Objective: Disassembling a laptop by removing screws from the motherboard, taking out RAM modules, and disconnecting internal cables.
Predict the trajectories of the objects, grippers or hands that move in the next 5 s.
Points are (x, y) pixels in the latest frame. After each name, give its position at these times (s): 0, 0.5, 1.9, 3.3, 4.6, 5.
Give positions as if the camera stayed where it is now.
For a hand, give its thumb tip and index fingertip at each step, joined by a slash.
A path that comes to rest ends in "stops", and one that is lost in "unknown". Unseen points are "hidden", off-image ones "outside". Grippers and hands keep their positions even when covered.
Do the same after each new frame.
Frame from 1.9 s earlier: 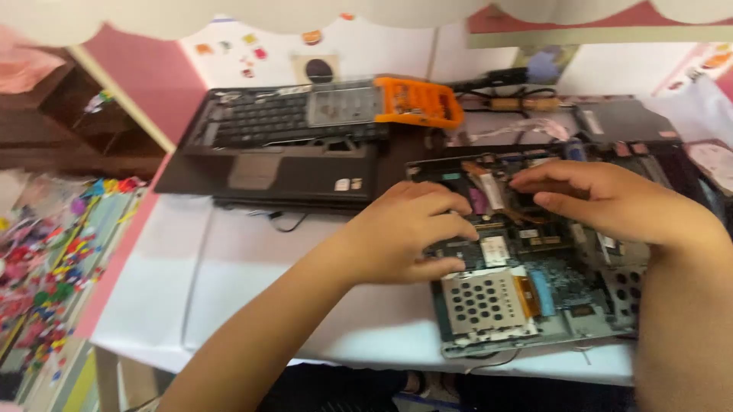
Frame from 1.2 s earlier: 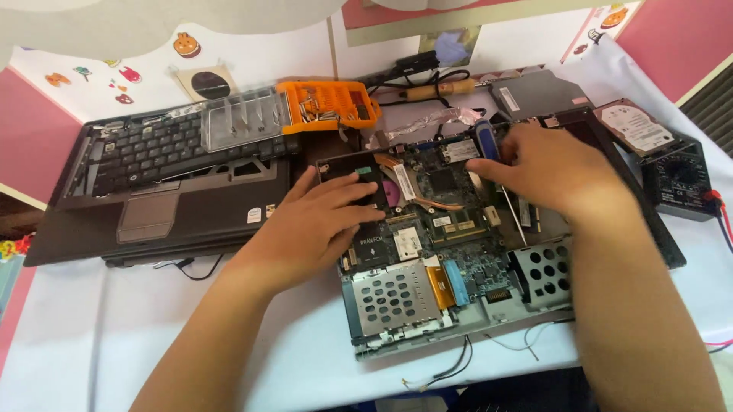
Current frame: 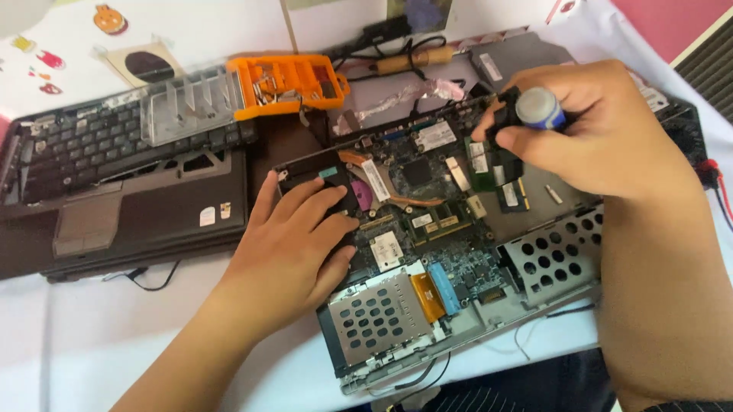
blue-handled screwdriver: (545, 113) (483, 109) (512, 118) (481, 134) (409, 117) (426, 115)
small black speaker module with cable: (504, 135) (461, 154) (508, 185) hidden (420, 179) (433, 180)
left hand: (349, 251)/(351, 228) (448, 176)/(444, 170) (395, 122)/(429, 134) (410, 147)/(414, 152) (391, 146)/(389, 158) (374, 154)/(360, 126)
right hand: (497, 130)/(486, 135) (458, 129)/(441, 122) (469, 154)/(463, 151) (451, 170)/(459, 169) (407, 144)/(413, 148) (416, 142)/(406, 139)

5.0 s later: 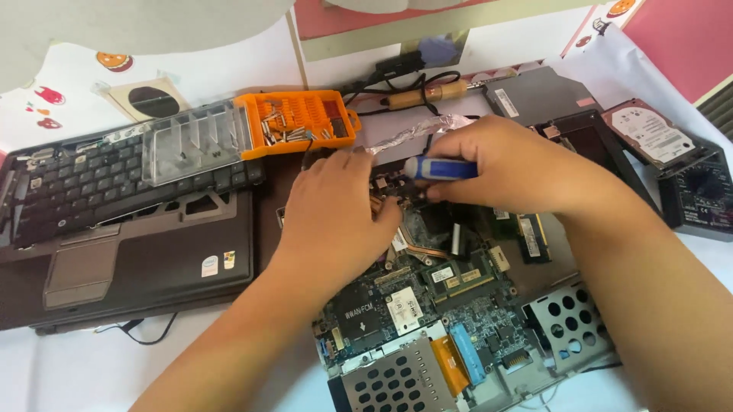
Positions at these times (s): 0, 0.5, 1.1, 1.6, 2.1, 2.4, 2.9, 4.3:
blue-handled screwdriver: (449, 169) (435, 180) (423, 180) (437, 168) (435, 171) (430, 177) (428, 177) (424, 180)
small black speaker module with cable: (452, 231) (440, 226) (440, 225) (430, 225) (431, 227) (431, 227) (442, 231) (434, 228)
left hand: (389, 202)/(372, 169) (378, 193)/(381, 180) (375, 195)/(379, 182) (397, 188)/(407, 203) (396, 194)/(402, 198) (399, 194)/(396, 195) (404, 194)/(400, 192) (375, 182)/(394, 190)
right hand: (434, 191)/(422, 185) (425, 190)/(412, 185) (420, 193)/(419, 181) (410, 192)/(416, 181) (409, 192)/(410, 184) (419, 194)/(411, 181) (412, 199)/(419, 180) (404, 203)/(413, 187)

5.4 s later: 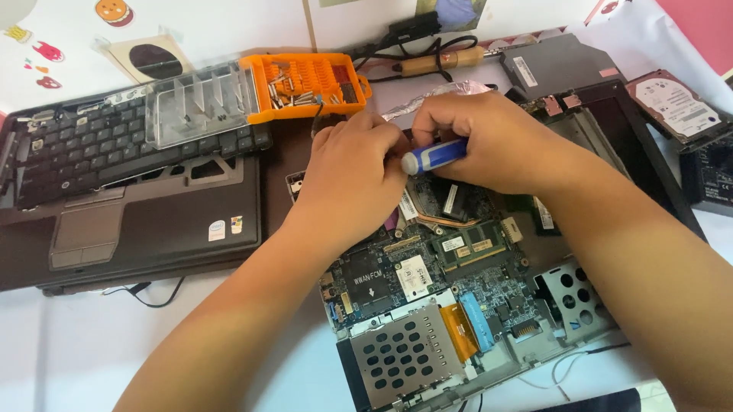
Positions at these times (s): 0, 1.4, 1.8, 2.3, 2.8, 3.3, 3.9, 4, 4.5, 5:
right hand: (424, 168)/(431, 155) (429, 161)/(435, 146) (428, 163)/(438, 148) (431, 166)/(435, 150) (423, 160)/(439, 151) (422, 161)/(440, 153) (425, 166)/(447, 155) (421, 166)/(445, 156) (423, 169)/(449, 157) (435, 168)/(441, 161)

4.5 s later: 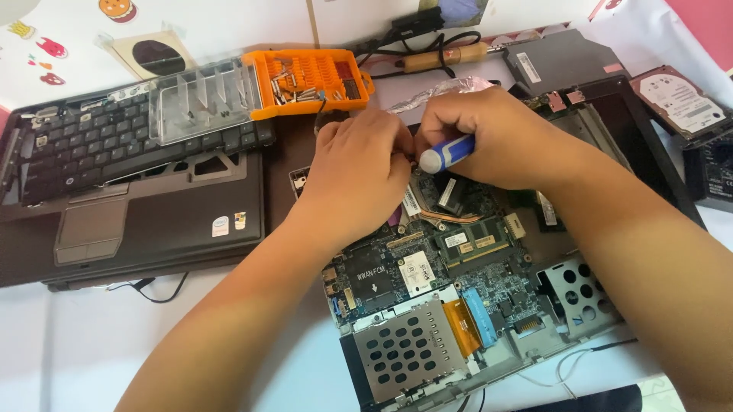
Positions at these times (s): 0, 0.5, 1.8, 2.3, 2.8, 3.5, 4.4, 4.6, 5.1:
blue-handled screwdriver: (454, 152) (452, 154) (452, 137) (449, 139) (455, 132) (453, 130) (449, 138) (447, 138) (439, 145)
left hand: (392, 159)/(401, 159) (397, 153)/(410, 160) (408, 162)/(408, 168) (409, 161)/(405, 165) (413, 162)/(414, 165) (412, 161)/(410, 158) (398, 149)/(404, 174) (394, 143)/(409, 161) (388, 142)/(407, 154)
right hand: (426, 164)/(452, 152) (439, 163)/(445, 156) (429, 159)/(437, 145) (431, 161)/(439, 154) (429, 158)/(438, 156) (421, 152)/(467, 160) (426, 158)/(461, 155) (433, 157)/(450, 156) (437, 154)/(429, 156)

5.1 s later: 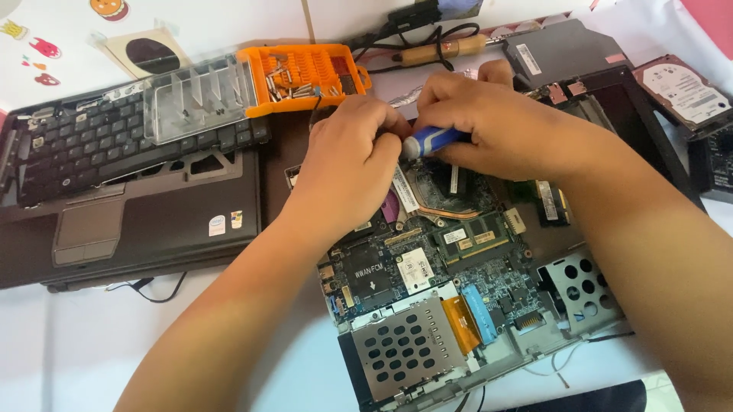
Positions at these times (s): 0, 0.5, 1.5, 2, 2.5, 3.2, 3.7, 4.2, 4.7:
right hand: (436, 149)/(428, 152) (435, 151)/(429, 152) (432, 155)/(425, 153) (437, 154)/(428, 154) (437, 149)/(430, 153) (438, 160)/(430, 155) (436, 171)/(431, 149) (440, 170)/(431, 157) (441, 166)/(429, 151)

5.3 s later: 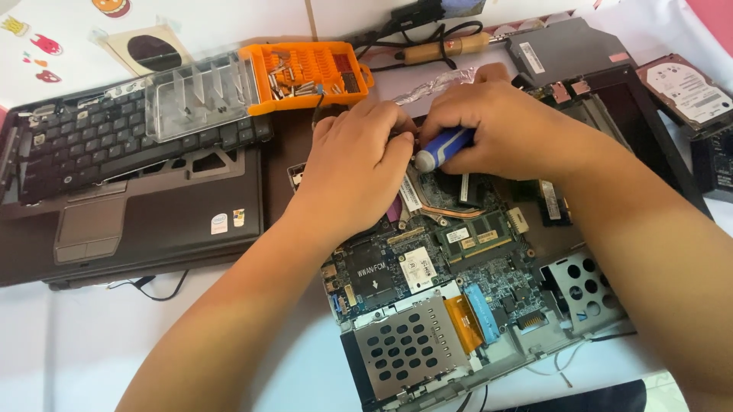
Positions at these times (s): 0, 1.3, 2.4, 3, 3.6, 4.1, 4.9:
blue-handled screwdriver: (447, 148) (521, 149) (552, 207) stops
left hand: (399, 135)/(409, 143) (403, 148)/(427, 143) (391, 145)/(410, 133) (390, 147)/(406, 139) stops
right hand: (436, 167)/(431, 154) (487, 103)/(523, 84) (429, 151)/(428, 152) (434, 152)/(435, 162) (436, 157)/(436, 163) (434, 159)/(436, 160) (432, 151)/(429, 160)

